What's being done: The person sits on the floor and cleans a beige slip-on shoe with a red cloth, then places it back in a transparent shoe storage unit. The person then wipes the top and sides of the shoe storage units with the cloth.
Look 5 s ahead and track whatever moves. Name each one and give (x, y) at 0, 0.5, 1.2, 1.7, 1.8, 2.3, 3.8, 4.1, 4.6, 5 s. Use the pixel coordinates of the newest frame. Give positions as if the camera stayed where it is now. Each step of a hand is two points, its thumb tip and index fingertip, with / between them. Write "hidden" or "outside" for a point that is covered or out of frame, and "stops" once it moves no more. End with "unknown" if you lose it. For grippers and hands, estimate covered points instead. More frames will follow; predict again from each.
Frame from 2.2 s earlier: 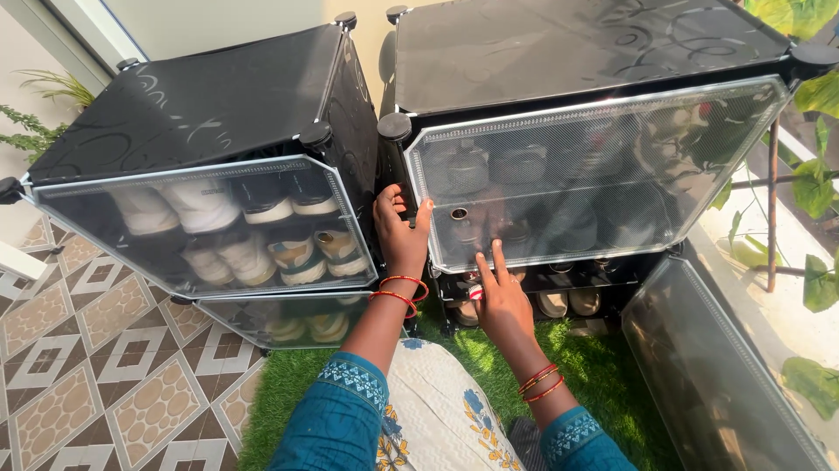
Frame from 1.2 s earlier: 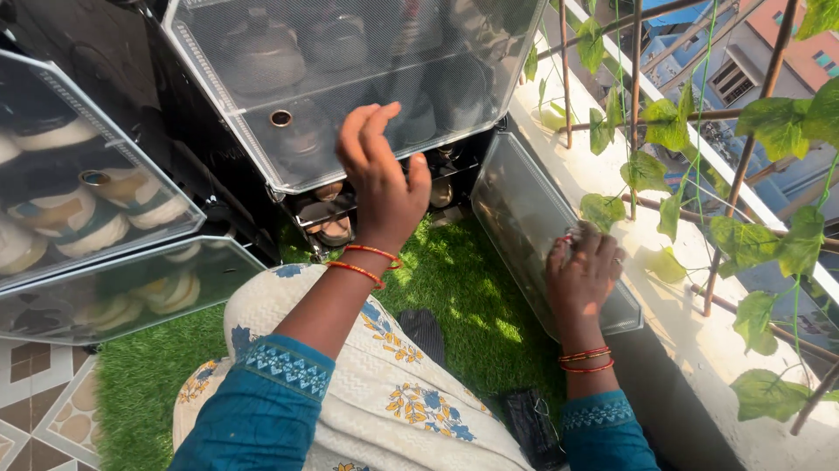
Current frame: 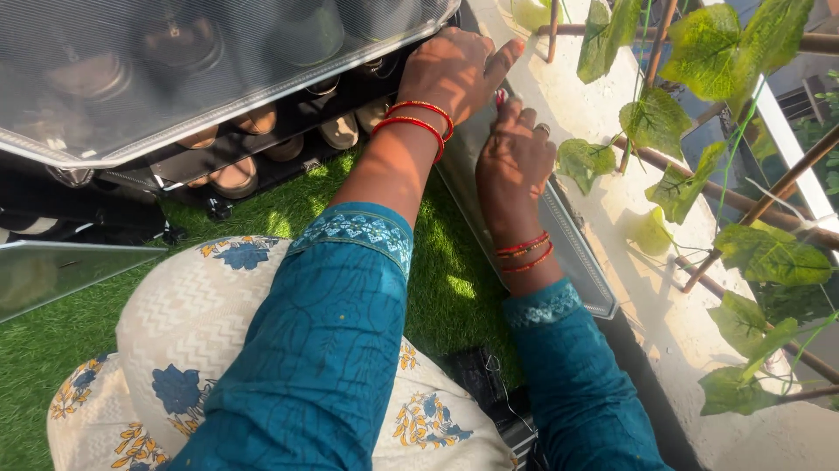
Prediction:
red patterned cloth: (502, 98) (601, 261) (628, 283) (647, 299) (644, 302) (617, 313) (608, 310) (585, 315) (550, 322) (525, 326)
translucent shoe rack door: (557, 229) (507, 199) (505, 204) (501, 181) (506, 189) (502, 200) (502, 196) (503, 186) (501, 184) (496, 180)
left hand: (516, 47)/(478, 60) (529, 56)/(489, 68) (522, 66)/(486, 58) (608, 296)/(622, 282) (609, 303)/(623, 289) (606, 302)/(622, 290) (612, 287)/(612, 283) (620, 290)/(617, 289) (594, 286)/(611, 288) (536, 205)/(567, 184)
right hand: (502, 132)/(510, 116) (593, 268)/(611, 258) (591, 278)/(601, 236) (633, 300)/(668, 276) (613, 296)/(643, 278) (582, 312)/(602, 304) (584, 306)/(591, 301) (536, 294)/(540, 290) (512, 297)/(524, 287) (539, 334)/(543, 310)

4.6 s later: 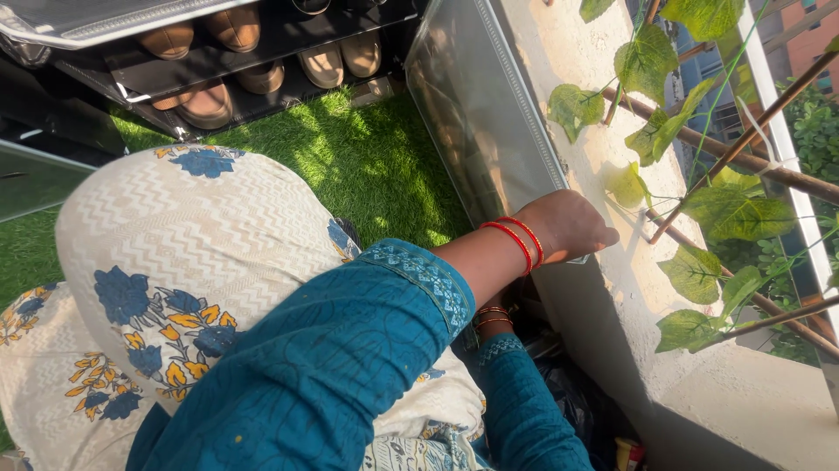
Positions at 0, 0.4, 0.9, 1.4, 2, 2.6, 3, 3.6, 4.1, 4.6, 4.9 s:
red patterned cloth: (527, 269) (502, 275) (581, 197) (469, 5) (535, 133) (512, 111) (458, 18) outside outside outside (463, 22)
translucent shoe rack door: (488, 124) (484, 113) (482, 98) (479, 102) (501, 104) (500, 96) (507, 101) (522, 100) (524, 117) stops
left hand: (573, 231)/(589, 233) (522, 145)/(555, 124) (524, 120)/(549, 99) (538, 100)/(539, 96) (431, 23)/(433, 2) (409, 31)/(415, 3) (425, 9)/outside outside outside outside outside
right hand: (490, 250)/(503, 241) (515, 282)/(520, 258) (525, 230)/(558, 193) (455, 110)/(472, 59) (512, 181)/(519, 133) (490, 156)/(503, 113) (431, 71)/(435, 33) (438, 40)/(452, 0) (406, 98)/(407, 72) (475, 43)/outside (417, 69)/(428, 33)

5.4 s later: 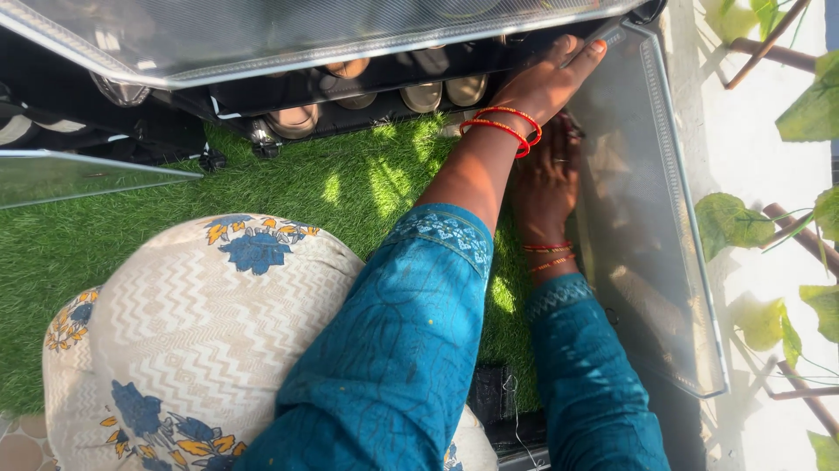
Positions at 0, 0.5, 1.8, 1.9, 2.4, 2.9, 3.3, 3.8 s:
red patterned cloth: (572, 126) (597, 103) (533, 176) (535, 181) (643, 216) (554, 234) (638, 260) (556, 317)
translucent shoe rack door: (627, 209) (628, 207) (620, 203) (615, 202) (615, 212) (614, 205) (615, 210) (600, 236)
left hand: (600, 45)/(574, 35) (591, 41)/(582, 44) (596, 49)/(573, 40) (600, 49)/(572, 39) (606, 56)/(581, 42) (604, 60)/(578, 47) (610, 93)/(581, 63) (615, 200)/(589, 165)
right hand: (521, 156)/(545, 116) (536, 140)/(577, 104) (499, 213)/(524, 179) (504, 219)/(533, 185) (568, 234)/(625, 208) (518, 267)/(545, 235) (575, 282)/(616, 251) (530, 349)/(551, 313)

